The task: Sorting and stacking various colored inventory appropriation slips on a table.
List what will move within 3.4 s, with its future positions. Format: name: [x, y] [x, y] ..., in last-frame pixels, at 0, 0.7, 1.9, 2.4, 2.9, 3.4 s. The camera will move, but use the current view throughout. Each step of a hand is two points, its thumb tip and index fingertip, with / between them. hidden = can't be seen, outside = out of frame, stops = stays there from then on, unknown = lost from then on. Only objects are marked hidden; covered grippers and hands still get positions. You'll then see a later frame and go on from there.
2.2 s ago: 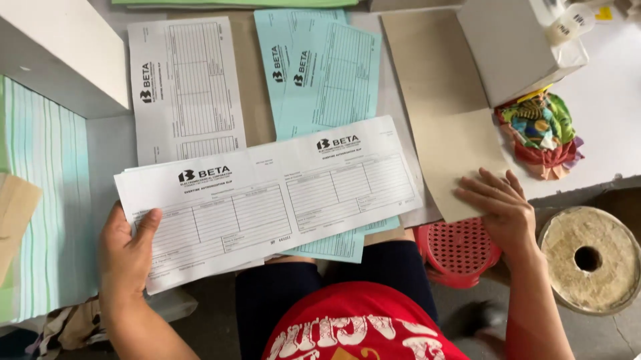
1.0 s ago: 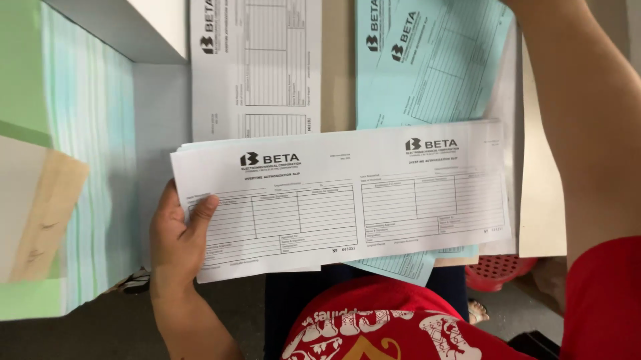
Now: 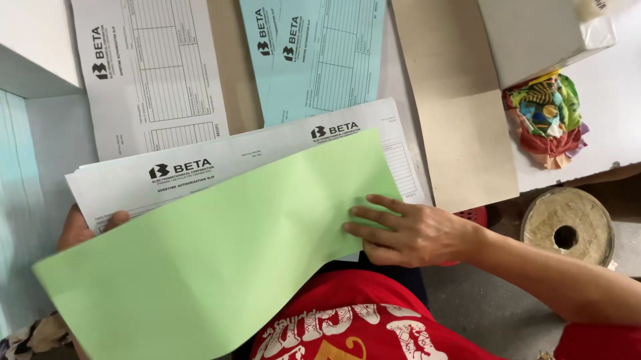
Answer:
stack of white and blue printed slips: [240, 168] [239, 190] [270, 219] [306, 162] [286, 221] [281, 229]
long green paper sheet: [220, 255] [257, 190] [276, 211] [318, 222] [288, 242] hidden
left hand: [121, 205]/[116, 189] [112, 210]/[102, 187] [191, 237]/[137, 212] [55, 298]/[74, 255] [71, 294]/[30, 269] [93, 278]/[65, 250]
right hand: [372, 249]/[375, 241] [391, 157]/[415, 115] [356, 200]/[375, 175] [499, 196]/[490, 188] [456, 209]/[463, 181] [427, 216]/[443, 199]

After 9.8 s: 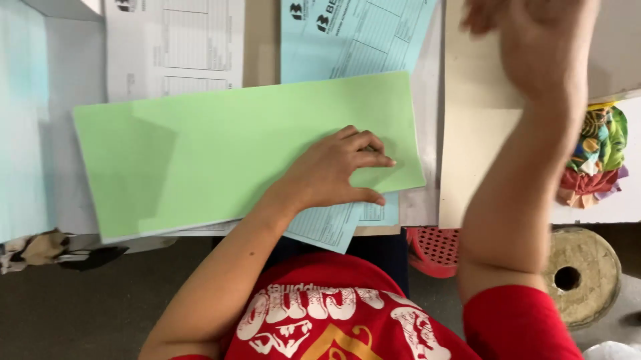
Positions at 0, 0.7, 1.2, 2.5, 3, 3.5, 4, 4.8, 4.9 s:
stack of white and blue printed slips: [248, 160] [254, 196] [324, 228] [283, 277] [287, 248] [300, 203] [279, 189] [303, 183] [315, 185]
long green paper sheet: [248, 155] [254, 192] [322, 237] hidden hidden [296, 237] [279, 189] [307, 198] [324, 212]
left hand: [382, 212]/[389, 168] [396, 235]/[396, 189] [72, 189]/[33, 149] [30, 313]/[4, 277] [87, 270]/[59, 262] [92, 249]/[66, 226] [140, 190]/[120, 192] [119, 229]/[110, 216] [101, 258]/[87, 249]
right hand: [488, 3]/[466, 14] [408, 153]/[418, 144] [542, 249]/[570, 223] [499, 266]/[494, 239] [462, 236]/[476, 223] [452, 207]/[474, 178] [334, 162]/[377, 99] [449, 157]/[473, 124] [479, 169]/[485, 150]

